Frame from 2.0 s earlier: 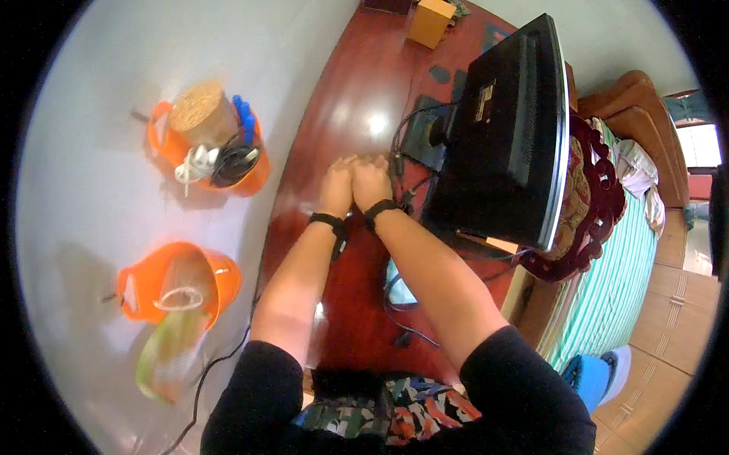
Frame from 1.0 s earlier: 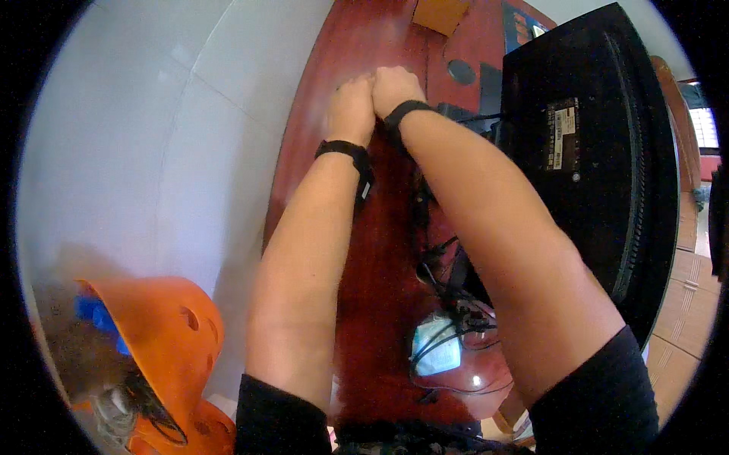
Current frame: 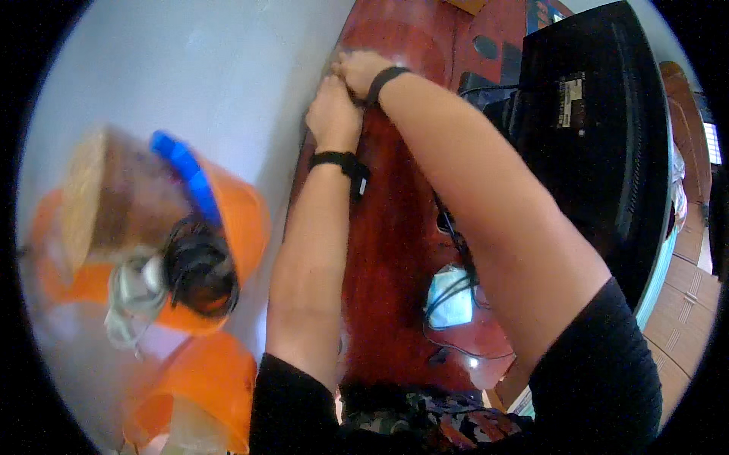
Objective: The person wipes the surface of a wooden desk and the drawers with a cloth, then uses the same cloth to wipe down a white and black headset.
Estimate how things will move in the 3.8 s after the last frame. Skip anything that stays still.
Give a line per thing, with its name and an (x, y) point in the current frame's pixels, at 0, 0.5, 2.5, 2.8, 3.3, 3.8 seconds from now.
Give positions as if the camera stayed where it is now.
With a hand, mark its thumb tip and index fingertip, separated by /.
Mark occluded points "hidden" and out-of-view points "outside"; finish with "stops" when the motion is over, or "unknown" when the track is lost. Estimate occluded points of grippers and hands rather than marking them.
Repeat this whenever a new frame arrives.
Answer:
brown cloth: (338, 68) (300, 216) hidden (301, 228) (367, 318) (386, 371)
left hand: (348, 91)/(340, 76) (322, 224)/(311, 208) (322, 165)/(312, 139) (317, 248)/(302, 229) (370, 320)/(365, 297) (369, 361)/(377, 344)
right hand: (346, 79)/(337, 67) (314, 210)/(308, 191) (321, 146)/(314, 128) (311, 231)/(298, 205) (377, 307)/(371, 281) (433, 333)/(429, 322)

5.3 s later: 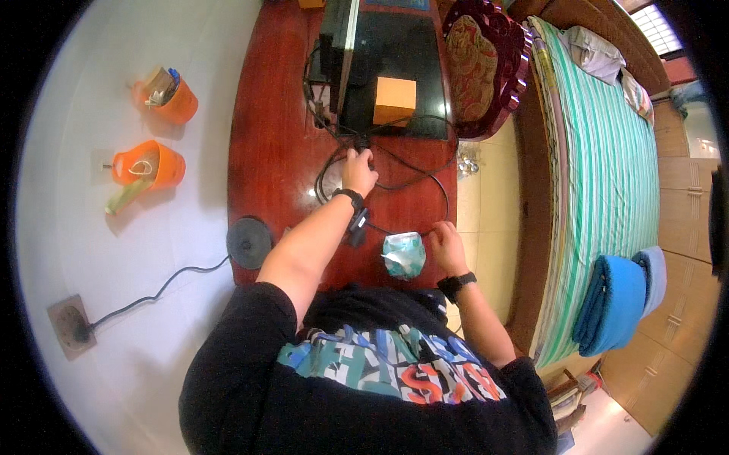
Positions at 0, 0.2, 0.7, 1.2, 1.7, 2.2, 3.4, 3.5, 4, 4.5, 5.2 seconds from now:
brown cloth: hidden hidden (294, 253) (294, 253) (294, 253) (294, 253) (314, 220) (311, 220) (254, 233) (226, 256) (266, 270)
teal and white tissue pack: (403, 255) (403, 255) (403, 255) (403, 255) (403, 255) (383, 255) (413, 232) stops
black power cable with plug: (376, 176) (376, 177) (342, 174) (267, 126) (287, 144) (286, 128) stops
small flat black piece: (356, 238) (356, 238) (356, 238) (356, 238) (356, 238) (356, 238) (368, 210) (358, 206) (287, 190) (271, 204) (313, 215)
left hand: (375, 170)/(372, 152) (363, 176)/(365, 158) (298, 175)/(298, 155) (251, 106)/(256, 88) (268, 119)/(274, 111) (308, 196)/(316, 187) (326, 229)/(323, 210) (321, 225)/(321, 208) (268, 189)/(280, 175) (235, 209)/(249, 179) (296, 217)/(306, 192)
right hand: (433, 231)/(434, 224) (425, 224)/(426, 217) (425, 210)/(437, 197) (320, 186)/(320, 184) (368, 234)/(369, 227) (398, 261)/(393, 233) (383, 213)/(375, 208) (368, 205)/(364, 200) (298, 182)/(302, 181) (292, 190)/(292, 186) (329, 212)/(338, 181)

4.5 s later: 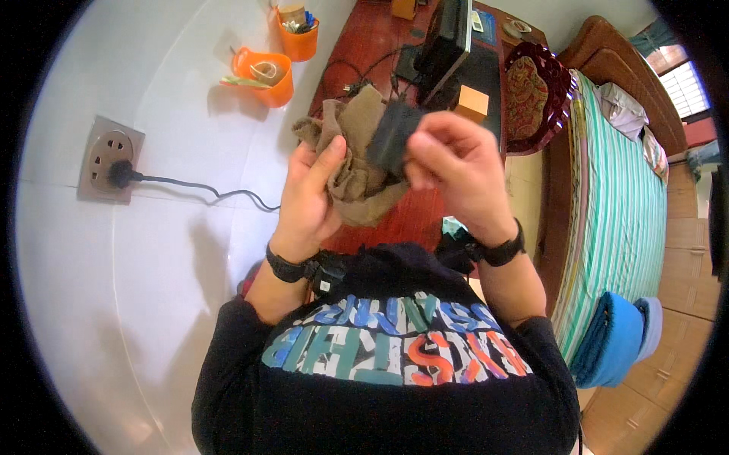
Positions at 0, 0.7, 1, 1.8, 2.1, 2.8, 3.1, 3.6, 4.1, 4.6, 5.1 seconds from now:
brown cloth: (358, 157) (429, 171) (472, 229) (530, 283) (511, 278) (445, 234) (487, 276) (458, 294) (421, 246) (348, 222) (306, 209)
small flat black piece: (394, 136) (433, 161) (479, 187) (508, 230) (532, 183) (449, 245) (467, 260) (411, 211) (382, 187) (365, 173) (360, 170)
left hand: (339, 137)/(355, 117) (412, 160)/(418, 143) (420, 181)/(440, 159) (486, 233)/(490, 208) (461, 236)/(465, 204) (388, 202)/(386, 160) (424, 251)/(438, 217) (394, 272)/(425, 254) (393, 248)/(404, 224) (339, 239)/(347, 218) (313, 217)/(308, 211)
right hand: (419, 130)/(413, 130) (440, 166)/(456, 138) (457, 225)/(482, 172) (512, 234)/(509, 238) (537, 193)/(525, 213) (451, 247)/(467, 242) (462, 232)/(471, 238) (454, 244)/(473, 263) (398, 195)/(408, 212) (366, 164)/(379, 182) (364, 177)/(375, 178)

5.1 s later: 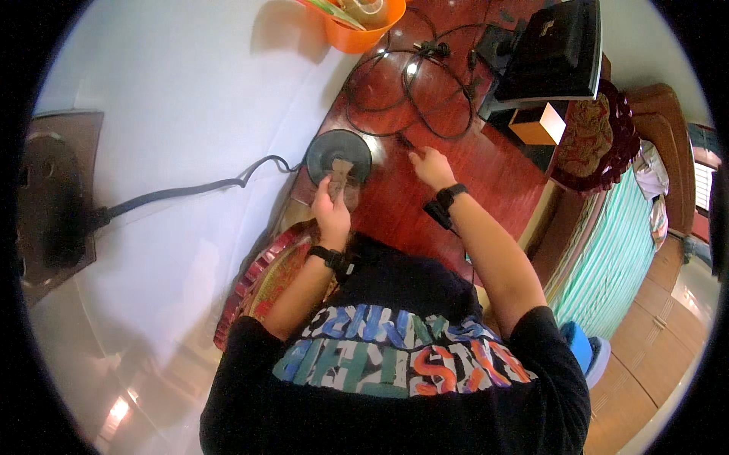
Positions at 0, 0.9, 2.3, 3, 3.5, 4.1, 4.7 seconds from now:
brown cloth: (341, 182) (393, 175) (423, 217) (457, 263) (461, 263) (447, 301) (532, 319)
left hand: (340, 184)/(334, 173) (339, 177)/(339, 166) (334, 166)/(335, 160) (392, 239)/(394, 231) (376, 289)/(376, 283) (394, 334)/(389, 326) (532, 321)/(530, 308)
right hand: (407, 151)/(416, 153) (391, 198)/(377, 175) (425, 235)/(413, 217) (460, 279)/(453, 270) (460, 279)/(455, 266) (454, 308)/(451, 294) (544, 317)/(543, 308)

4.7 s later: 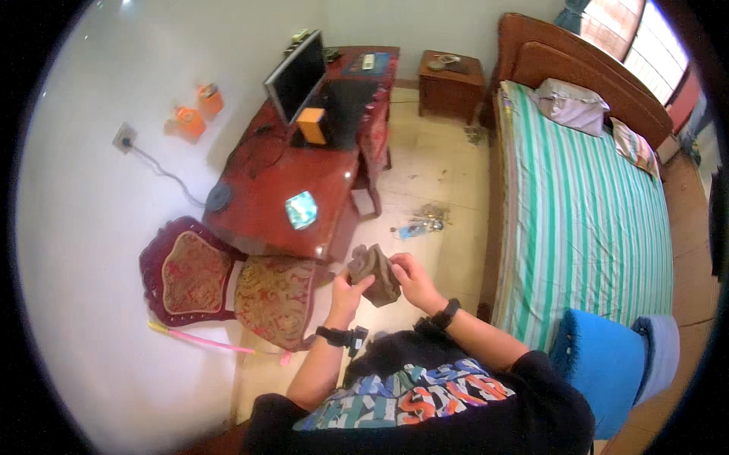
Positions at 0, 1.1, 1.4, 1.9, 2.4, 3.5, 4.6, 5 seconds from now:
brown cloth: (375, 274) (476, 154) (478, 119) (476, 104) (447, 73) (408, 102) (367, 119) (379, 121)
left hand: (373, 275)/(367, 262) (470, 162)/(481, 166) (468, 113)/(476, 115) (474, 96)/(467, 94) (438, 75)/(434, 78) (403, 107)/(402, 110) (362, 133)/(356, 129) (376, 123)/(372, 128)
right hand: (389, 265)/(388, 259) (485, 157)/(489, 148) (485, 117)/(487, 106) (473, 88)/(470, 93) (451, 63)/(448, 69) (406, 96)/(406, 99) (369, 103)/(368, 103) (377, 114)/(380, 116)

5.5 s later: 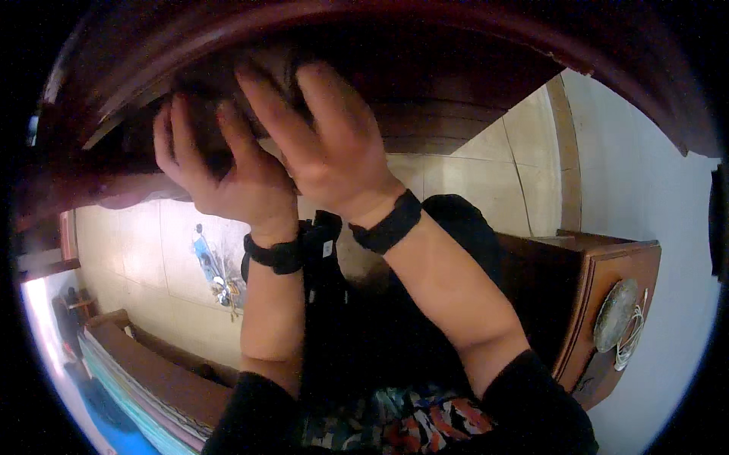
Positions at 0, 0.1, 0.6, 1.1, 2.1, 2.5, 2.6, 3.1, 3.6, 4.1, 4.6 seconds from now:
brown cloth: (239, 97) (268, 65) (488, 66) (439, 87) (466, 84) (465, 105) (448, 106) (299, 87) (432, 88) (454, 124) (420, 115)
left hand: (230, 96)/(192, 82) (256, 73)/(218, 50) (466, 90)/(486, 45) (407, 111)/(427, 70) (440, 111)/(460, 70) (441, 124)/(465, 92) (421, 128)/(445, 97) (300, 106)/(279, 73) (415, 120)/(407, 75) (434, 142)/(450, 114) (395, 142)/(411, 103)
right hand: (273, 119)/(253, 71) (291, 89)/(275, 38) (505, 88)/(535, 52) (451, 109)/(462, 68) (484, 113)/(484, 68) (476, 136)/(484, 91) (460, 138)/(465, 95) (293, 115)/(291, 73) (437, 101)/(435, 72) (464, 144)/(475, 108) (431, 133)/(434, 95)

